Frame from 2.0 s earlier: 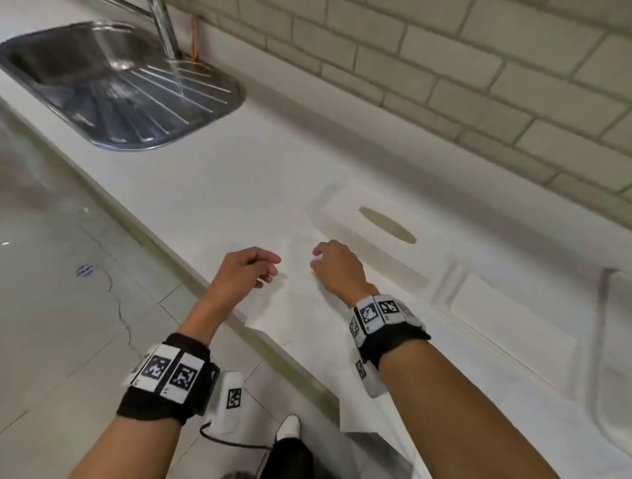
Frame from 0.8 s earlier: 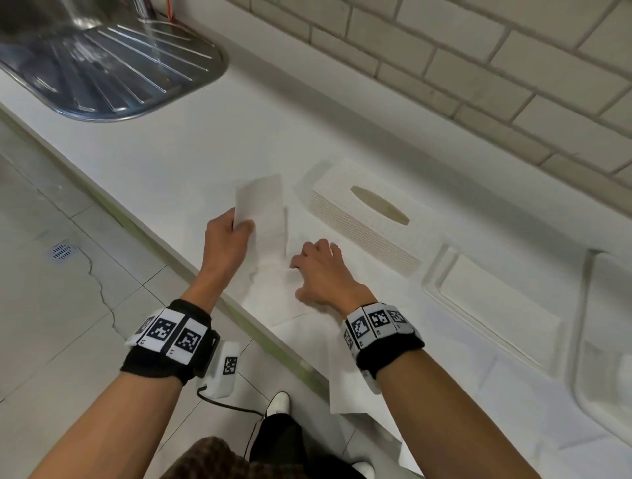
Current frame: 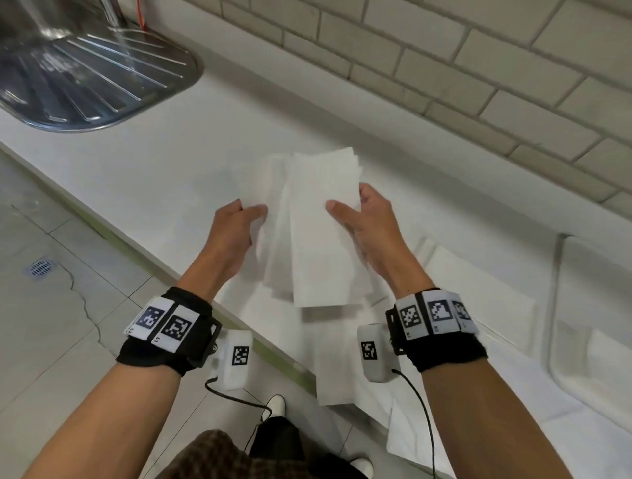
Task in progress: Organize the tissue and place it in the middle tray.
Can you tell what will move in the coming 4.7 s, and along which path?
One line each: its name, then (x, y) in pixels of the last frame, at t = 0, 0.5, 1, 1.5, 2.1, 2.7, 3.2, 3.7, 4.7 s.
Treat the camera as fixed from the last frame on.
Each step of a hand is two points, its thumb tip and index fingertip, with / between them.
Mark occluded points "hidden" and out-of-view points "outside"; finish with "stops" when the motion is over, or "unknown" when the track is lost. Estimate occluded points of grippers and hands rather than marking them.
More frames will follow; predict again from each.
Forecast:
bunch of white tissues: (306, 227) (315, 249) (289, 241) (290, 241) (320, 249) (338, 250) (342, 256) (355, 249) (327, 272)
left hand: (268, 209)/(267, 210) (320, 221)/(322, 220) (288, 226)/(285, 219) (275, 219)/(283, 212) (315, 227)/(316, 220) (330, 252)/(323, 227) (331, 253)/(327, 236) (312, 256)/(310, 236) (284, 268)/(289, 253)
right hand: (327, 204)/(336, 190) (331, 213)/(328, 216) (337, 307)/(344, 280) (350, 254)/(347, 248) (338, 211)/(368, 173) (334, 260)/(339, 237) (344, 255)/(347, 240) (394, 246)/(392, 238) (368, 285)/(365, 273)

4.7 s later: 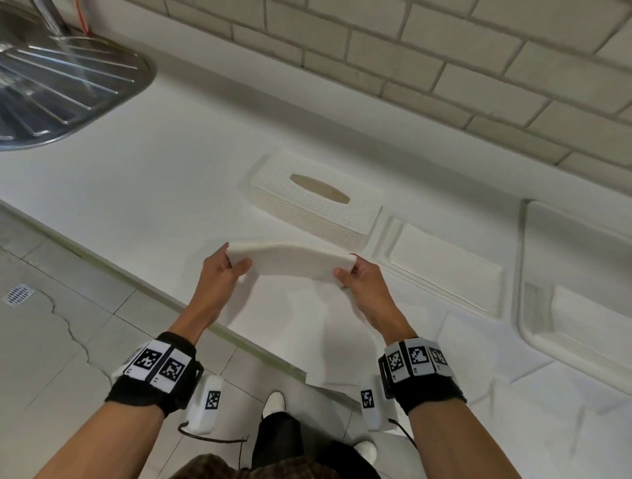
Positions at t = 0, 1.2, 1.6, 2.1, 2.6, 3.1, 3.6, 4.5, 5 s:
bunch of white tissues: (291, 261) (470, 262) (467, 270) stops
bunch of white tissues: hidden hidden (399, 348) (399, 348) (356, 289) (294, 270) (284, 263) (296, 261) (317, 253)
left hand: (249, 263)/(251, 247) (407, 244)/(409, 236) (410, 225)/(407, 206) (328, 247)/(335, 241) (356, 264)/(356, 267) (292, 245)/(297, 249) (272, 240)/(280, 235) (287, 245)/(290, 235) (312, 241)/(321, 230)
right hand: (335, 270)/(329, 258) (486, 281)/(487, 280) (488, 275)/(502, 263) (358, 309)/(370, 279) (368, 261)/(371, 251) (354, 303)/(373, 282) (360, 278)/(363, 276) (348, 343)/(338, 297) (377, 275)/(386, 266)

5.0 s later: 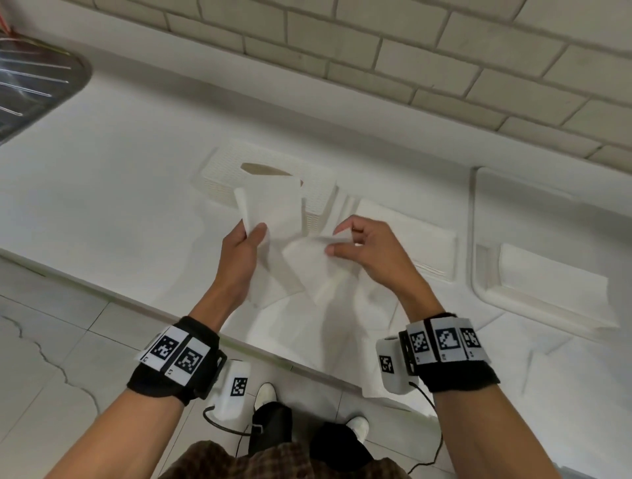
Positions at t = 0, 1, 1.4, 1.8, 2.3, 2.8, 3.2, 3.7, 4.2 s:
bunch of white tissues: (272, 237) (330, 255) (302, 239) (330, 256) (349, 236) (350, 254) (357, 252) (360, 252) (355, 251)
left hand: (263, 225)/(271, 214) (325, 238)/(328, 229) (296, 222)/(299, 210) (313, 229)/(323, 222) (344, 232)/(344, 219) (349, 256)/(347, 239) (348, 254)/(343, 234) (345, 250)/(346, 235) (321, 247)/(320, 232)
right hand: (327, 250)/(334, 240) (348, 214)/(353, 216) (359, 298)/(377, 284) (351, 253)/(356, 230) (349, 241)/(357, 220) (348, 261)/(355, 242) (352, 262)/(358, 249) (362, 249)/(362, 235) (392, 245)/(389, 239)

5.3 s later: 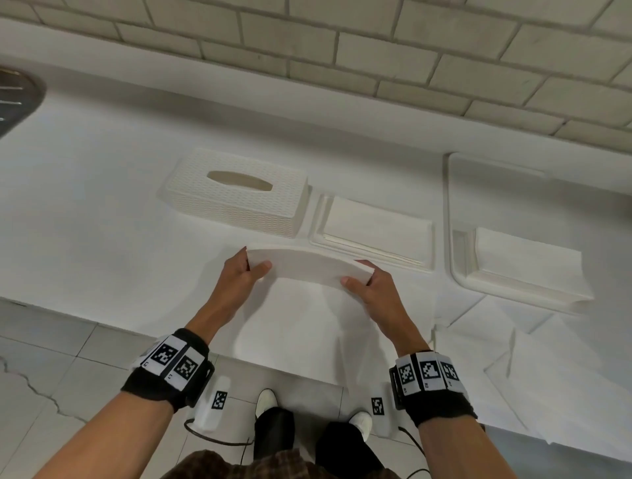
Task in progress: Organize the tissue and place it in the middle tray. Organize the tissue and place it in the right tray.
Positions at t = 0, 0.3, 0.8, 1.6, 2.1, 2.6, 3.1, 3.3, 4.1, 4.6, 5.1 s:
bunch of white tissues: (308, 267) (365, 231) (406, 209) (436, 237) stops
bunch of white tissues: (380, 346) (380, 346) (380, 346) (380, 346) (344, 279) (331, 264) (341, 227) (410, 281) (383, 292) (433, 289) (428, 267)
left hand: (268, 263)/(272, 255) (307, 225)/(309, 217) (343, 204)/(340, 198) (367, 223)/(368, 215) (358, 262)/(358, 254) (345, 246)/(347, 241) (354, 217)/(357, 207) (412, 235)/(408, 242) (389, 266)/(391, 264) (428, 250)/(439, 256) (425, 265)/(421, 247)
right hand: (342, 278)/(341, 265) (397, 238)/(400, 229) (423, 223)/(430, 213) (408, 308)/(420, 293) (397, 311)/(404, 271) (382, 315)/(383, 309) (514, 244)/(515, 232) (450, 269)/(447, 267) (455, 351)/(452, 335) (470, 264)/(472, 260) (441, 273)/(439, 257)

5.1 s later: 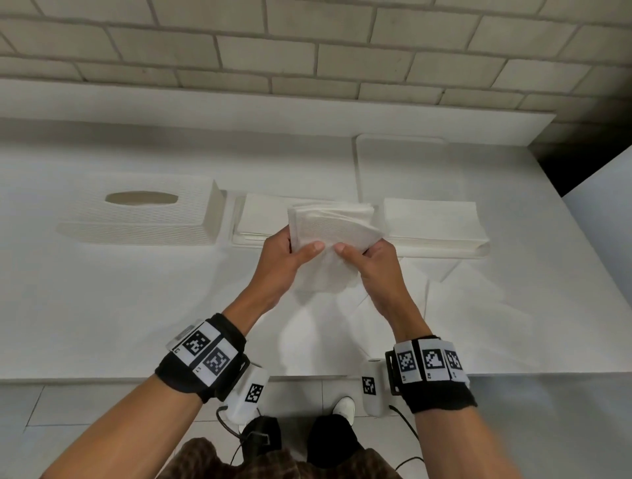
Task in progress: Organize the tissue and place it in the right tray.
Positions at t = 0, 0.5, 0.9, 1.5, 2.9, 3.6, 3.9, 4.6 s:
bunch of white tissues: (331, 244) (329, 250) (316, 273) (315, 264) (296, 206) (301, 217) stops
left hand: (323, 242)/(319, 226) (325, 249)/(319, 227) (325, 259)/(321, 255) (286, 260)/(285, 246) (265, 197)/(251, 183) (279, 195)/(266, 168) (394, 224)/(403, 211) (416, 263)/(420, 265)
right hand: (339, 246)/(337, 232) (330, 250)/(334, 233) (334, 248)/(331, 242) (348, 263)/(345, 256) (338, 211)/(346, 196) (357, 215)/(363, 203) (443, 292)/(451, 267) (459, 305)/(461, 282)

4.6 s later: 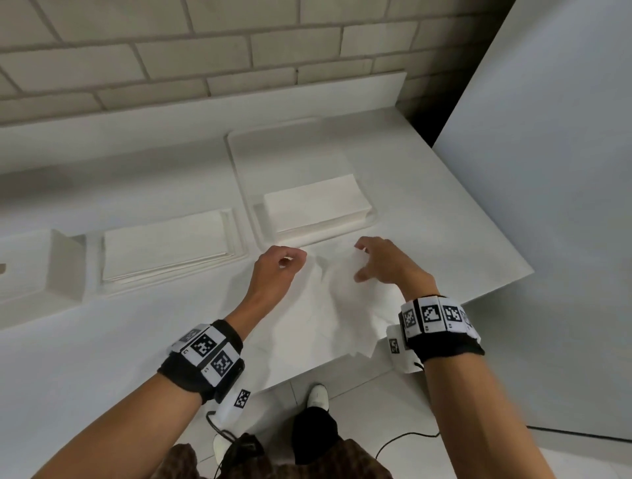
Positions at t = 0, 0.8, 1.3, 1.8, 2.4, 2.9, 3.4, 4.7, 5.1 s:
bunch of white tissues: (341, 301) (288, 262) (309, 267) (253, 266) (271, 274) (244, 260) (218, 271) (170, 290) (165, 299)
left hand: (302, 254)/(307, 254) (281, 246)/(285, 244) (293, 230)/(306, 229) (251, 244)/(254, 239) (261, 252)/(265, 233) (243, 246)/(238, 237) (227, 269)/(221, 247) (153, 289)/(160, 269) (157, 305)/(148, 289)
right hand: (356, 279)/(354, 256) (375, 275)/(388, 258) (328, 240)/(334, 228) (328, 260)/(341, 251) (310, 235)/(303, 228) (263, 251)/(262, 238) (234, 269)/(233, 255) (234, 252)/(231, 247) (228, 284)/(226, 274)

